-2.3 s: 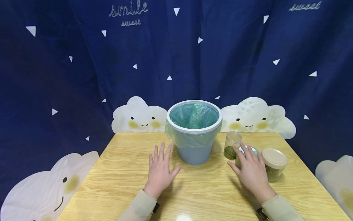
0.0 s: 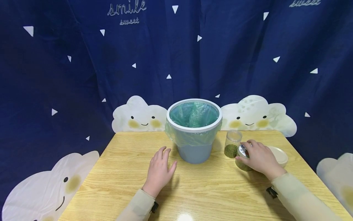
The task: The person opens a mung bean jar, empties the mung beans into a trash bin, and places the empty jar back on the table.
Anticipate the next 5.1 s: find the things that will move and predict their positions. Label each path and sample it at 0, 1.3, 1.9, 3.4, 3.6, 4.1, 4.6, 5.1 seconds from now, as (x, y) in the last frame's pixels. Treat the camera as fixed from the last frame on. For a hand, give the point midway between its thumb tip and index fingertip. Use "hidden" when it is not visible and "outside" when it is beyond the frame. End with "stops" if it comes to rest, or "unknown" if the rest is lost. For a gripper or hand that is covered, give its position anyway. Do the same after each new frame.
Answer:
clear mung bean jar: (245, 161) (245, 160) (244, 160) (238, 155) (237, 153) (232, 148) (226, 145) (219, 144)
jar lid with tomato picture: (248, 150) (248, 150) (247, 149) (239, 144) (238, 142) (234, 138) (229, 134) (223, 134)
left hand: (175, 155) (174, 156) (172, 156) (173, 157) (174, 154) (175, 143) (180, 137) (183, 135)
right hand: (239, 151) (241, 153) (240, 152) (233, 146) (231, 144) (226, 138) (221, 134) (215, 134)

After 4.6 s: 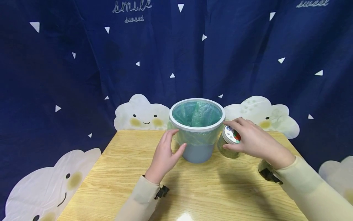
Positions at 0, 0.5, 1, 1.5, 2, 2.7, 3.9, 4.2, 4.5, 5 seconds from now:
clear mung bean jar: (229, 145) (222, 144) (216, 141) (212, 142) (206, 146) (208, 152) (208, 162) (207, 163) (206, 165) (206, 168)
jar lid with tomato picture: (233, 134) (226, 134) (222, 132) (221, 135) (217, 141) (215, 147) (216, 156) (215, 159) (214, 161) (215, 165)
left hand: (183, 136) (186, 134) (194, 134) (201, 139) (209, 145) (213, 151) (212, 162) (212, 163) (212, 165) (211, 168)
right hand: (225, 135) (218, 134) (214, 132) (213, 134) (208, 139) (205, 146) (208, 154) (207, 156) (206, 160) (206, 164)

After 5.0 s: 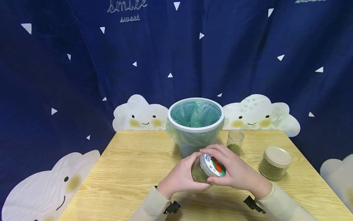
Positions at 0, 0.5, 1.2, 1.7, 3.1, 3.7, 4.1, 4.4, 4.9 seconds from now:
right hand: (205, 165) (209, 155) (208, 158) (209, 162) (208, 161) (210, 165) (210, 166) (210, 161) (209, 162)

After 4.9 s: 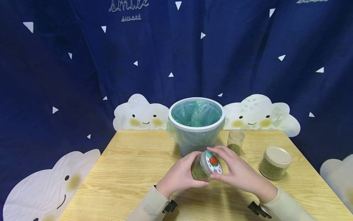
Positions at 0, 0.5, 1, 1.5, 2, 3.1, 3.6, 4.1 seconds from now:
clear mung bean jar: (204, 167) (204, 171) (205, 173) (205, 173) (204, 173) (205, 175) (204, 174) (205, 172)
jar lid with tomato picture: (212, 163) (214, 168) (214, 171) (214, 171) (213, 170) (214, 175) (214, 172) (214, 170)
right hand: (210, 162) (211, 168) (214, 173) (212, 172) (211, 170) (215, 176) (213, 176) (211, 170)

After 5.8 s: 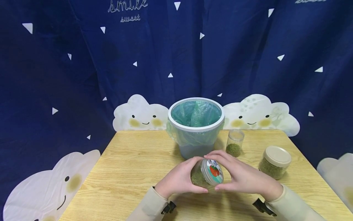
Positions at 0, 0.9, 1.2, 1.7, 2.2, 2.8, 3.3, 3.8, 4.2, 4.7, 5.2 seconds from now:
clear mung bean jar: (204, 174) (202, 171) (201, 169) (200, 168) (199, 168) (199, 169) (199, 169) (199, 170) (198, 170) (196, 167) (195, 167)
jar lid with tomato picture: (213, 172) (222, 168) (226, 168) (231, 173) (235, 179) (237, 183) stops
left hand: (209, 175) (206, 172) (204, 171) (201, 170) (201, 170) (201, 171) (201, 171) (200, 171) (200, 171) (198, 169) (197, 168)
right hand: (211, 173) (219, 169) (222, 168) (226, 174) (230, 179) (232, 184) (233, 186) (233, 186) (232, 183) (235, 171) (239, 160)

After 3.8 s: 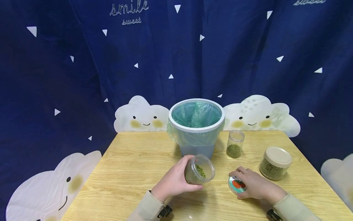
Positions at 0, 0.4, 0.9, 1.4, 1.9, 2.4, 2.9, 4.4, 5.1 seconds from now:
clear mung bean jar: (199, 170) (199, 170) (197, 168) (195, 167) (196, 167) (195, 167) (195, 168) (194, 169) (187, 163)
left hand: (201, 172) (200, 171) (199, 169) (198, 169) (198, 169) (198, 170) (197, 170) (196, 171) (189, 164)
right hand: (233, 187) (232, 183) (236, 171) (239, 161) (236, 150) (233, 138) (230, 127) (221, 123) (221, 124)

